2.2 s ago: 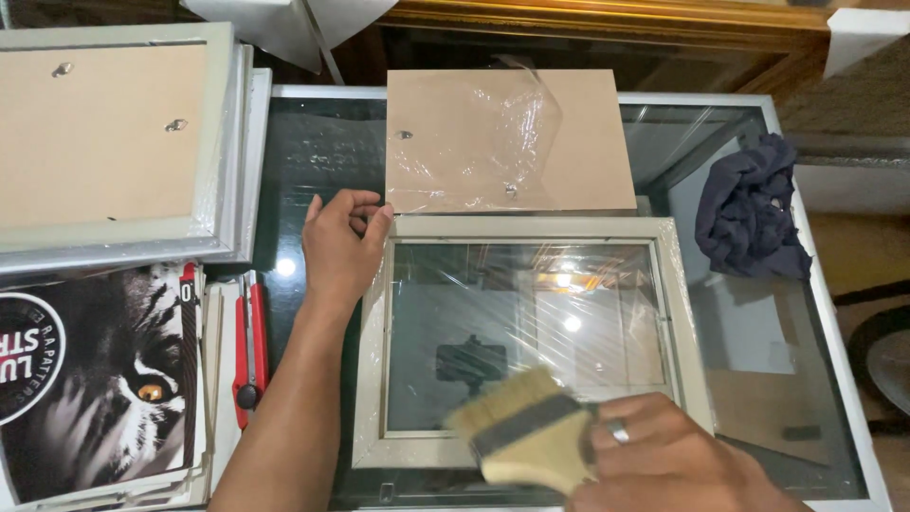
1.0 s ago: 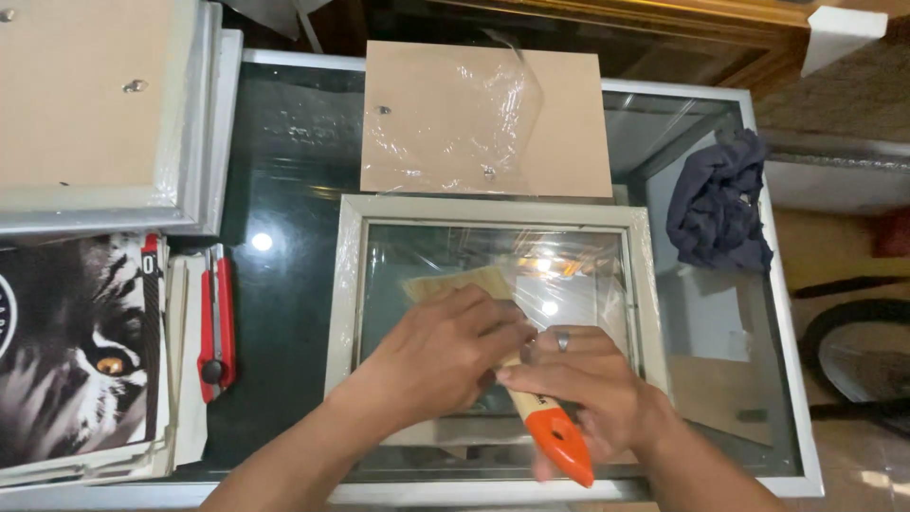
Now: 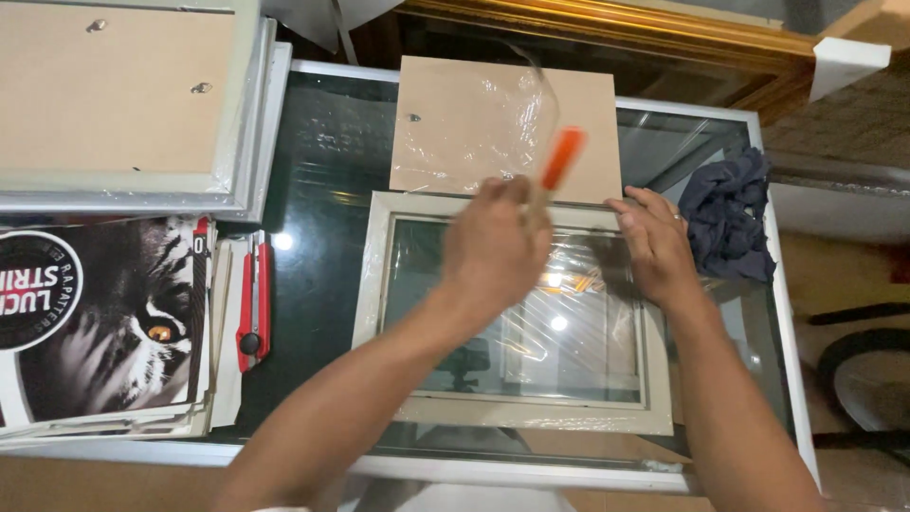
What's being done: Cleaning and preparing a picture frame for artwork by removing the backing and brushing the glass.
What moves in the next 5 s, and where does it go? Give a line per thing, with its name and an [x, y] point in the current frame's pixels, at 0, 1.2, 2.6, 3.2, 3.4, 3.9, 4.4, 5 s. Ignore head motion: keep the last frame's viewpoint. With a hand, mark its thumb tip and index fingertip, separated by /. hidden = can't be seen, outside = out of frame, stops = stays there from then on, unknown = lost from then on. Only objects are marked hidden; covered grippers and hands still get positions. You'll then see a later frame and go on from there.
wide paintbrush with orange-tipped handle: [537, 206] [530, 320] [468, 306] [367, 250] [557, 237] [341, 236] [557, 260] [597, 363]
left hand: [537, 221]/[528, 201] [535, 331]/[547, 313] [489, 307]/[488, 293] [402, 255]/[397, 236] [566, 244]/[570, 224] [365, 243]/[372, 218] [564, 268]/[568, 246] [596, 369]/[601, 352]
right hand: [628, 217]/[610, 201] [628, 219]/[613, 205] outside [614, 217]/[608, 183] [654, 222]/[625, 195] [624, 230]/[613, 198] [665, 220]/[617, 195] [640, 223]/[615, 205]

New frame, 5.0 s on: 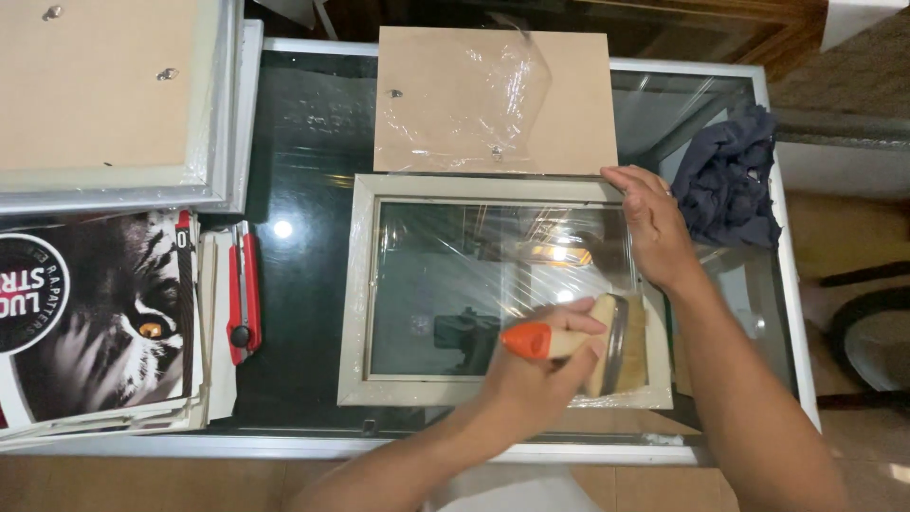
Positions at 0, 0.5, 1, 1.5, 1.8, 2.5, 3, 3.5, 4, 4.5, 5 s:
wide paintbrush with orange-tipped handle: [583, 343] [281, 370] [425, 298] [430, 350] [484, 265] [520, 274] [527, 404] [551, 283] [658, 172] [751, 411] [595, 330]
left hand: [582, 349]/[587, 331] [307, 376]/[280, 331] [333, 125]/[348, 135] [370, 166]/[364, 159] [382, 170]/[369, 158] [383, 188]/[375, 173] [391, 195]/[383, 176] [393, 195]/[383, 178] [396, 196]/[385, 175] [396, 196]/[385, 173] [382, 176]/[379, 167]
right hand: [630, 196]/[606, 178] [587, 224]/[590, 181] [423, 336]/[425, 315] [427, 347]/[409, 327] [480, 292]/[489, 280] [515, 305]/[504, 285] [529, 414]/[504, 395] [549, 293]/[536, 268] [636, 202]/[631, 166] [724, 429]/[729, 377] [589, 339]/[574, 306]

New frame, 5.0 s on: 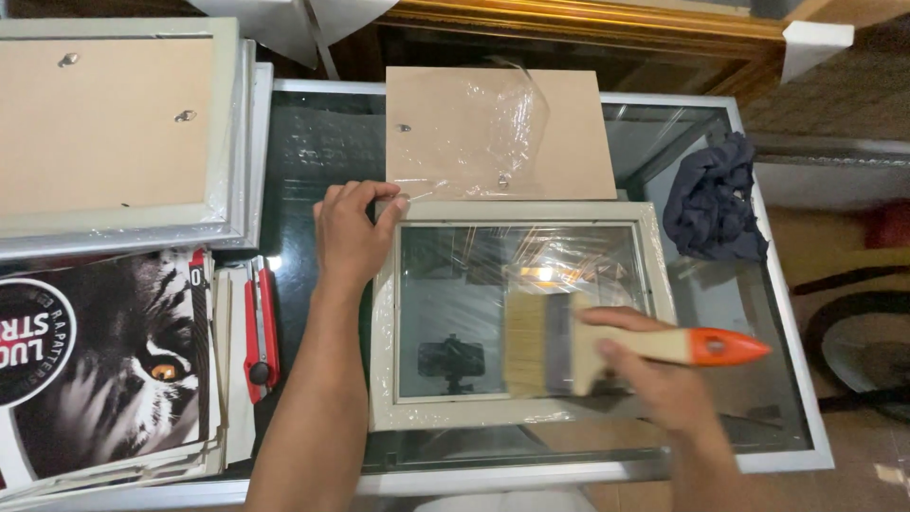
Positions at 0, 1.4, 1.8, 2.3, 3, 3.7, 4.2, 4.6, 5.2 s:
wide paintbrush with orange-tipped handle: [611, 344] [699, 255] [476, 232] [694, 231] [649, 308] [581, 352] [644, 351] [445, 377] [495, 387]
right hand: [606, 353]/[589, 323] [697, 255]/[683, 229] [457, 233]/[447, 203] [684, 239]/[667, 215] [647, 318]/[624, 287] [575, 360]/[558, 315] [627, 364]/[615, 322] [467, 387]/[417, 355] [515, 419]/[473, 379]

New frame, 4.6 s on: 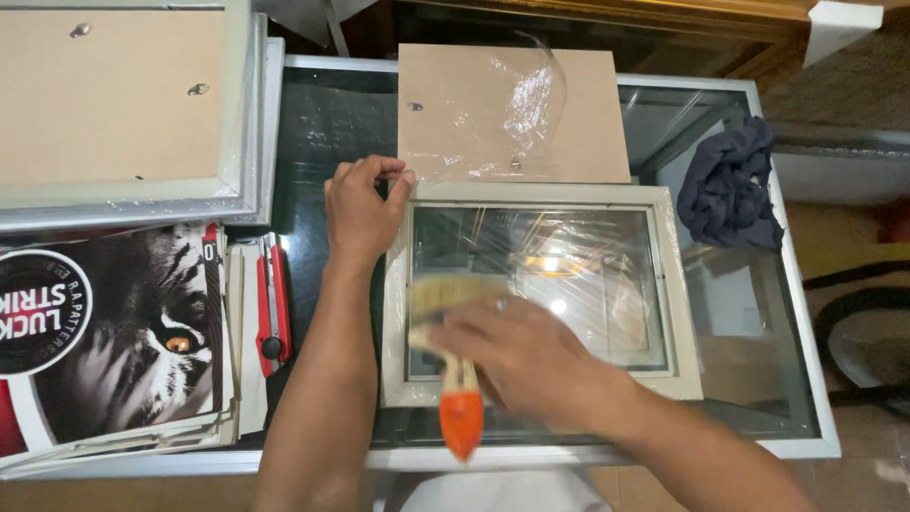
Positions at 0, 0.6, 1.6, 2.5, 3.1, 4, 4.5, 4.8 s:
wide paintbrush with orange-tipped handle: [459, 356] [509, 365] [540, 260] [569, 389] [642, 369] [645, 243] [780, 305] [694, 252]
right hand: [481, 366]/[433, 333] [529, 397]/[487, 358] [542, 281]/[525, 253] [576, 405]/[552, 388] [639, 382]/[605, 359] [651, 268]/[635, 241] [797, 309]/[780, 277] [759, 187]/[761, 196]

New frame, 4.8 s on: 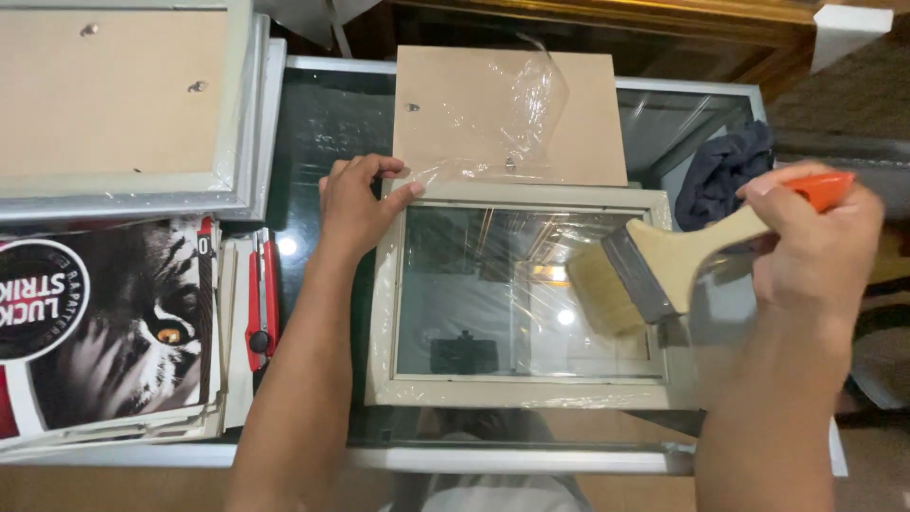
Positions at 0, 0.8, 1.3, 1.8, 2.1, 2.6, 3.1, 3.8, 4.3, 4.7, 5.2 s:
wide paintbrush with orange-tipped handle: [690, 256] [689, 255] [558, 293] [551, 309] [672, 274] [510, 280] [625, 235] [653, 239] [666, 242] [619, 252] [724, 243]
right hand: [755, 191]/[756, 200] [742, 254]/[726, 234] [600, 298]/[586, 273] [591, 310]/[574, 287] [720, 268]/[706, 252] [552, 283]/[545, 260] [662, 231]/[656, 213] [691, 233]/[686, 229] [711, 236]/[703, 228] [651, 248]/[644, 233] [771, 225]/[764, 215]

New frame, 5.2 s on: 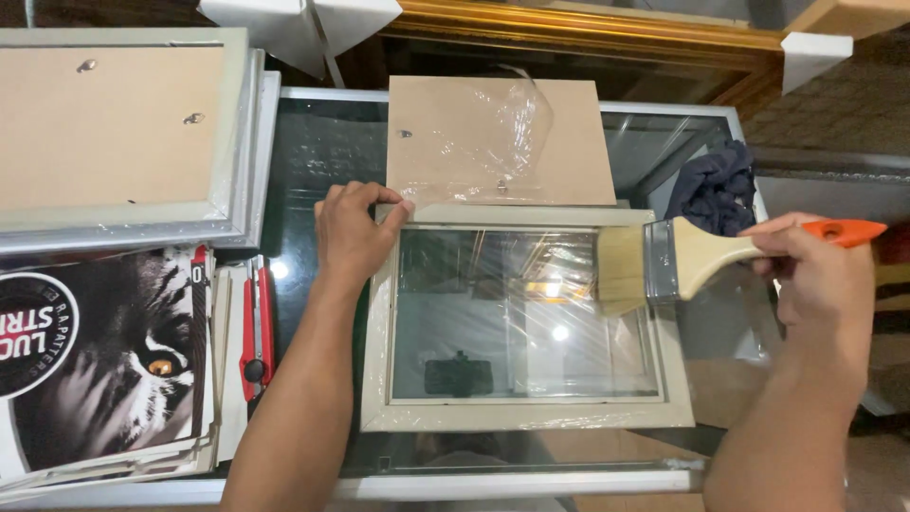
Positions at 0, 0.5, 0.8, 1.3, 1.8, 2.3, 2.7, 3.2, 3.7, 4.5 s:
wide paintbrush with orange-tipped handle: [711, 256] [540, 271] [684, 253] [581, 270] [559, 291] [715, 291] [492, 331] [665, 280] [697, 258] [727, 258]
right hand: [755, 237]/[748, 227] [580, 272]/[575, 252] [736, 238]/[726, 229] [628, 250]/[616, 246] [596, 278]/[587, 270] [762, 266]/[748, 261] [537, 310]/[523, 303] [707, 249]/[704, 248] [751, 237]/[746, 231] [781, 233]/[777, 230]

